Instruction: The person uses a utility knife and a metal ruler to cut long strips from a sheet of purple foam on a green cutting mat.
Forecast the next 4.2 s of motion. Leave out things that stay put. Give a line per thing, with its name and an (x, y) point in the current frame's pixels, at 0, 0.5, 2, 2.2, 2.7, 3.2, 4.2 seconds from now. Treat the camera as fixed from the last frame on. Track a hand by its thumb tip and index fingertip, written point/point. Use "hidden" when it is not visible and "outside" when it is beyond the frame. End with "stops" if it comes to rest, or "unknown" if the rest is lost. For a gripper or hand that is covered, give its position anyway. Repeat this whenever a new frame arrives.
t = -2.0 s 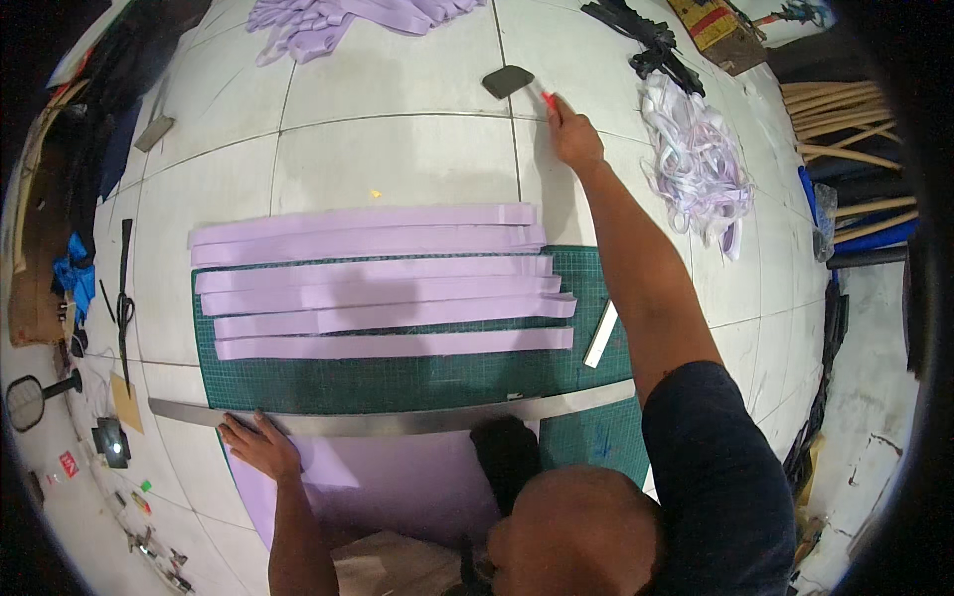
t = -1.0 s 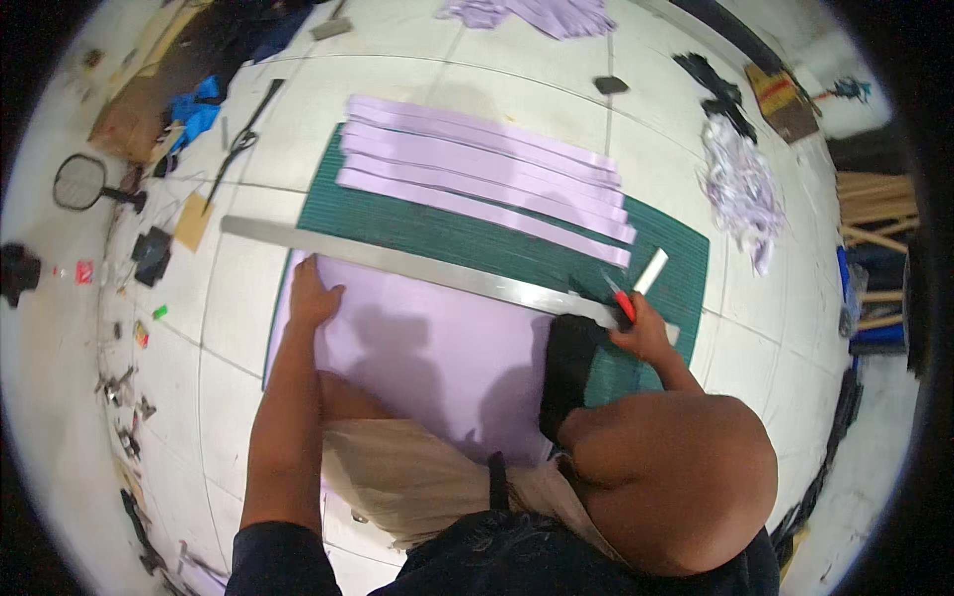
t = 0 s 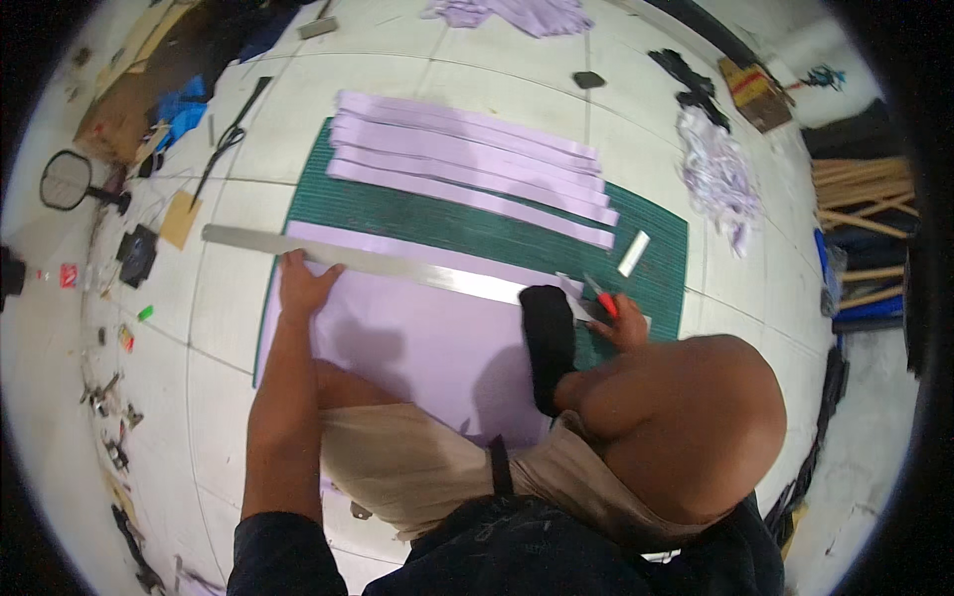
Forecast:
red utility knife: (604, 299) (604, 305) (596, 232) (592, 234) (588, 237) (588, 234) (328, 160)
long metal ruler: (422, 274) (424, 277) hidden (423, 298) (423, 299) (421, 298) (356, 264)
small white rectangular spacer: (634, 253) (634, 253) (577, 271) (574, 272) (572, 273) (572, 272) (319, 216)
right hand: (590, 326)/(611, 304) (588, 327)/(609, 310) (582, 251)/(583, 244) (577, 253)/(578, 245) (576, 255)/(576, 246) (576, 253)/(577, 245) (322, 189)/(329, 180)

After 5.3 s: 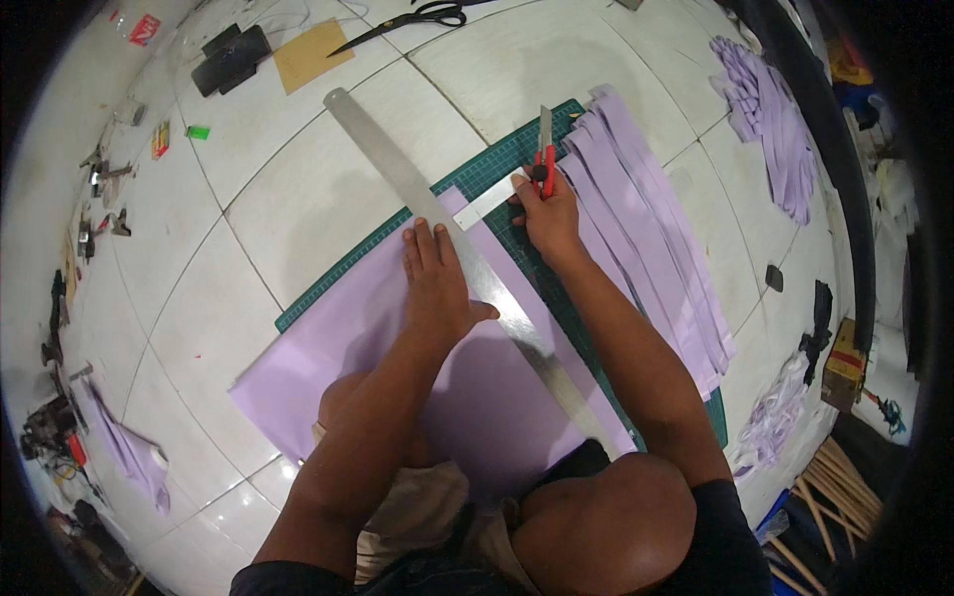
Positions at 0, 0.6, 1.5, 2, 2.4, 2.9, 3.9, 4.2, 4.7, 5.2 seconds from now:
red utility knife: (546, 156) (687, 359) (675, 406) (677, 408) (678, 409) (713, 440) (460, 229) (456, 225) (537, 326) (623, 466)
long metal ruler: (486, 285) (496, 314) (492, 319) (491, 319) (491, 320) (493, 335) (488, 309) stops
small white rectangular spacer: (489, 200) (635, 381) (648, 438) (651, 440) (650, 438) (677, 447) (698, 449) stops
left hand: (494, 313)/(436, 230) (461, 270)/(425, 205) (430, 238)/(404, 182) (424, 235)/(400, 174) (426, 238)/(405, 182) (425, 245)/(409, 186) (437, 251)/(410, 170) (435, 248)/(444, 179) (433, 238)/(443, 175) (412, 231)/(431, 170)
right hand: (517, 178)/(525, 170) (669, 364)/(667, 354) (658, 415)/(660, 405) (659, 416)/(661, 405) (660, 416)/(662, 405) (702, 439)/(701, 437) (473, 263)/(479, 250) (471, 257)/(476, 246) (554, 357)/(551, 342) (632, 486)/(633, 474)

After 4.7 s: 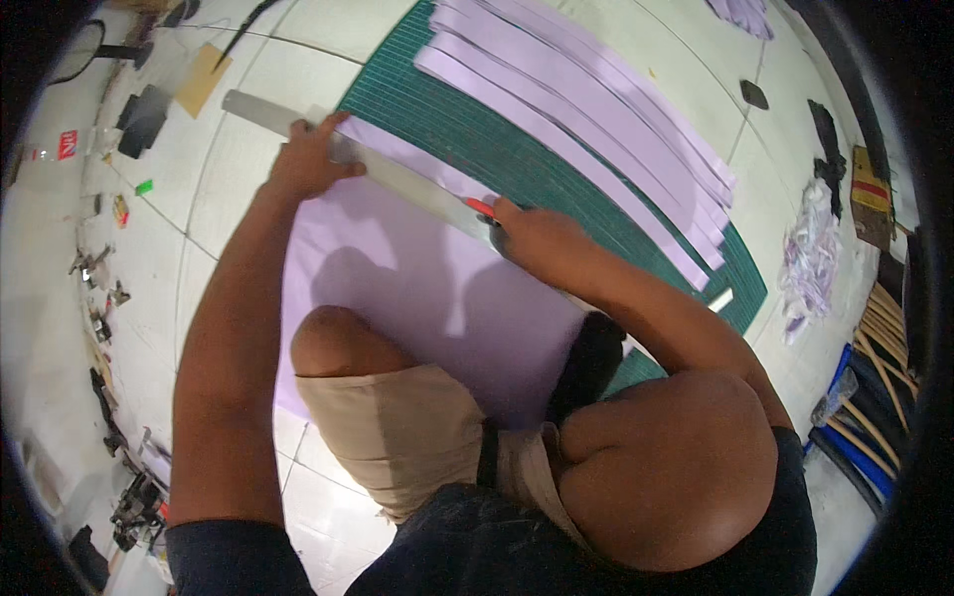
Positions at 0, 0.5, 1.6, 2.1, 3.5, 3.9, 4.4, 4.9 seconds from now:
red utility knife: (480, 207) (653, 340) (367, 148) (374, 149) (465, 193) (371, 149) (421, 169) (664, 344)
left hand: (357, 169)/(344, 111) (337, 172)/(331, 113) (365, 174)/(326, 104) (359, 173)/(347, 117) (359, 174)/(326, 115) (363, 172)/(336, 110) (361, 169)/(348, 111) (344, 167)/(336, 110)
right hand: (509, 232)/(505, 219) (668, 361)/(667, 346) (392, 170)/(400, 158) (407, 168)/(408, 158) (491, 223)/(502, 208) (393, 171)/(400, 159) (452, 188)/(449, 175) (678, 364)/(675, 350)

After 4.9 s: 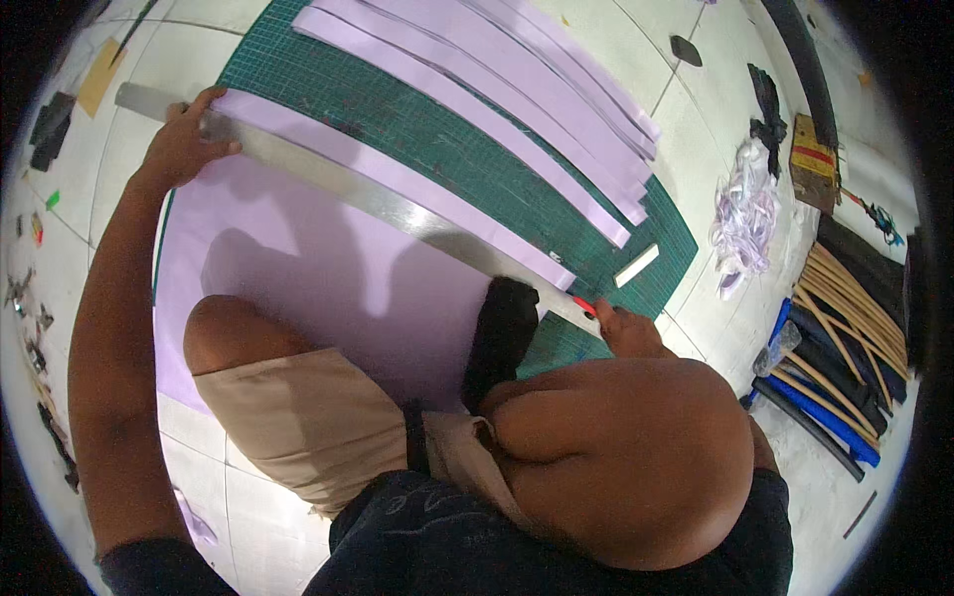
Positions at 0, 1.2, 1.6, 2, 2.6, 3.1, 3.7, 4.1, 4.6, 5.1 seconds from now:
red utility knife: (586, 305) (242, 118) (334, 153) (583, 308) (526, 199) (462, 182) (590, 226) (588, 223) (591, 299) (582, 284)
long metal ruler: (373, 198) (373, 198) (373, 198) (373, 198) (373, 198) (373, 198) (373, 198) (373, 198) (379, 209) (375, 165)
long purple foam strip: (400, 180) (400, 180) (400, 180) (400, 180) (391, 186) (356, 139) (466, 145) (472, 137) (490, 141) (490, 141)
left hand: (230, 146)/(222, 86) (243, 152)/(218, 89) (239, 146)/(224, 86) (224, 150)/(209, 89) (217, 99)/(197, 103) unknown
right hand: (603, 326)/(598, 311) (270, 134)/(276, 122) (365, 176)/(363, 163) (604, 328)/(598, 314) (515, 237)/(534, 222) (442, 232)/(476, 192) (572, 252)/(599, 242) (576, 243)/(602, 230) (568, 309)/(587, 301) (555, 308)/(580, 286)

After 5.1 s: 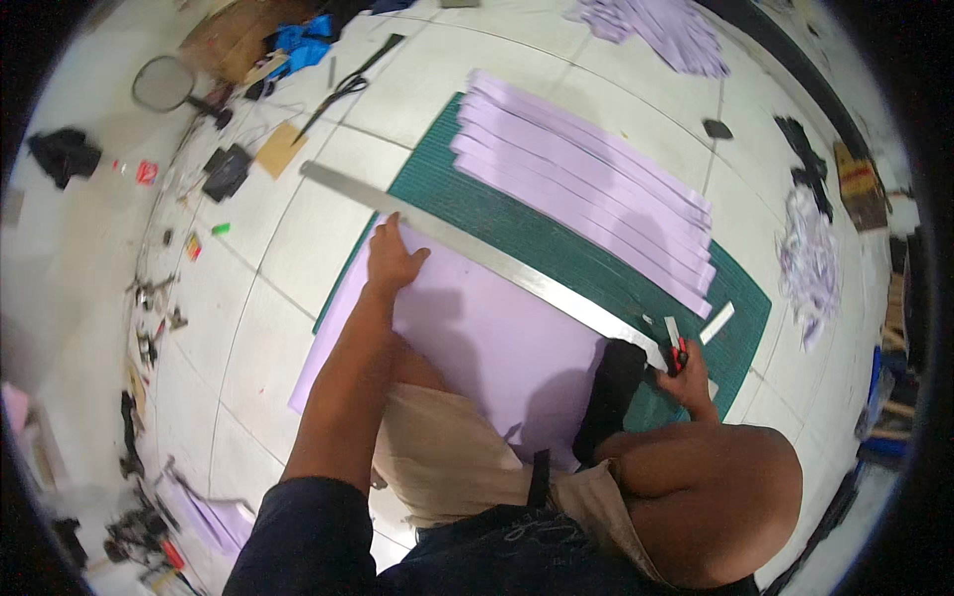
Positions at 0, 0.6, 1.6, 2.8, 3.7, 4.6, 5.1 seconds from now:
red utility knife: (677, 350) (668, 363) (663, 375) (668, 406) (726, 323) (690, 308) (680, 311)
long metal ruler: (507, 268) (503, 275) (501, 293) (448, 356) (485, 309) (489, 315) (491, 316)
small white rectangular spacer: (717, 322) (717, 322) (717, 322) (717, 322) (714, 318) (664, 328) (659, 331)
left hand: (424, 253)/(396, 216) (428, 258)/(402, 232) (435, 259)/(400, 231) (423, 263)/(386, 240) (425, 270)/(382, 229) stops
right hand: (656, 374)/(676, 353) (651, 382)/(666, 359) (642, 390)/(672, 361) (646, 416)/(665, 393) (714, 329)/(726, 327) (675, 317)/(678, 309) (664, 318)/(668, 307)

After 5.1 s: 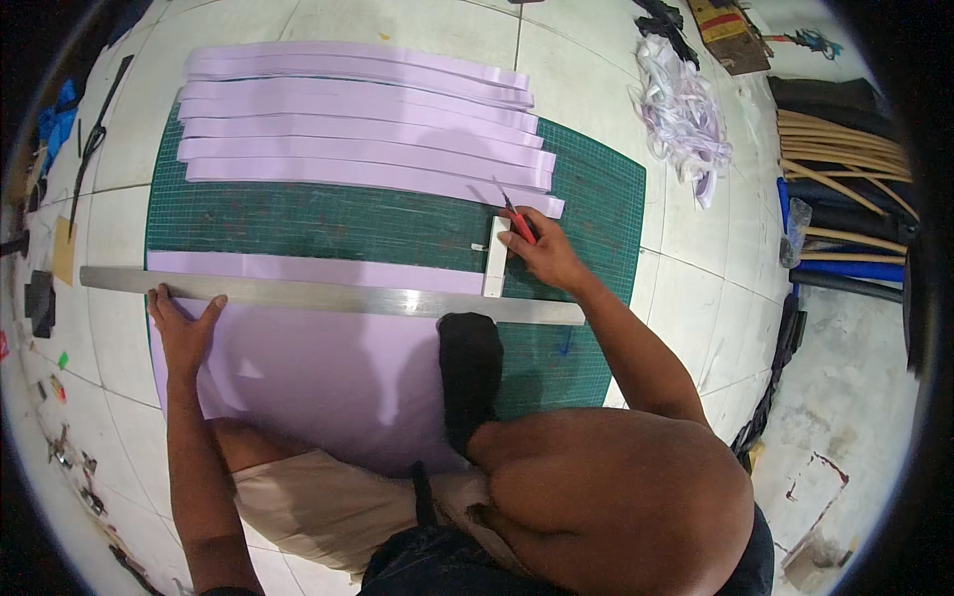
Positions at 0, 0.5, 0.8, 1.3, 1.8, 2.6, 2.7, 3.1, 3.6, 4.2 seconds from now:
red utility knife: (519, 221) (519, 217) (529, 221) (276, 138) (180, 168) (187, 174) (186, 175) (205, 154) (631, 185) (561, 237)
long metal ruler: (325, 295) (325, 293) (310, 299) (248, 289) (220, 281) (218, 282) (220, 283) (245, 284) (284, 270) (306, 271)
small white rectangular spacer: (496, 258) (498, 254) (503, 257) (267, 218) (176, 226) (179, 227) (179, 227) (189, 223) (563, 223) (522, 284)
left hand: (215, 303)/(158, 289) (219, 301)/(159, 286) (225, 307)/(164, 287) (237, 301)/(170, 286) (240, 295)/(173, 281) (238, 295)/(173, 282) (238, 293)/(172, 282) (244, 291)/(176, 280) (240, 279)/(176, 267) (224, 286)/(168, 272)
right hand: (499, 237)/(501, 220) (502, 235)/(505, 219) (510, 238)/(516, 221) (271, 180)/(280, 158) (174, 199)/(188, 178) (179, 202)/(193, 181) (179, 203)/(193, 181) (192, 191)/(205, 164) (591, 197)/(599, 177) (540, 259)/(544, 238)

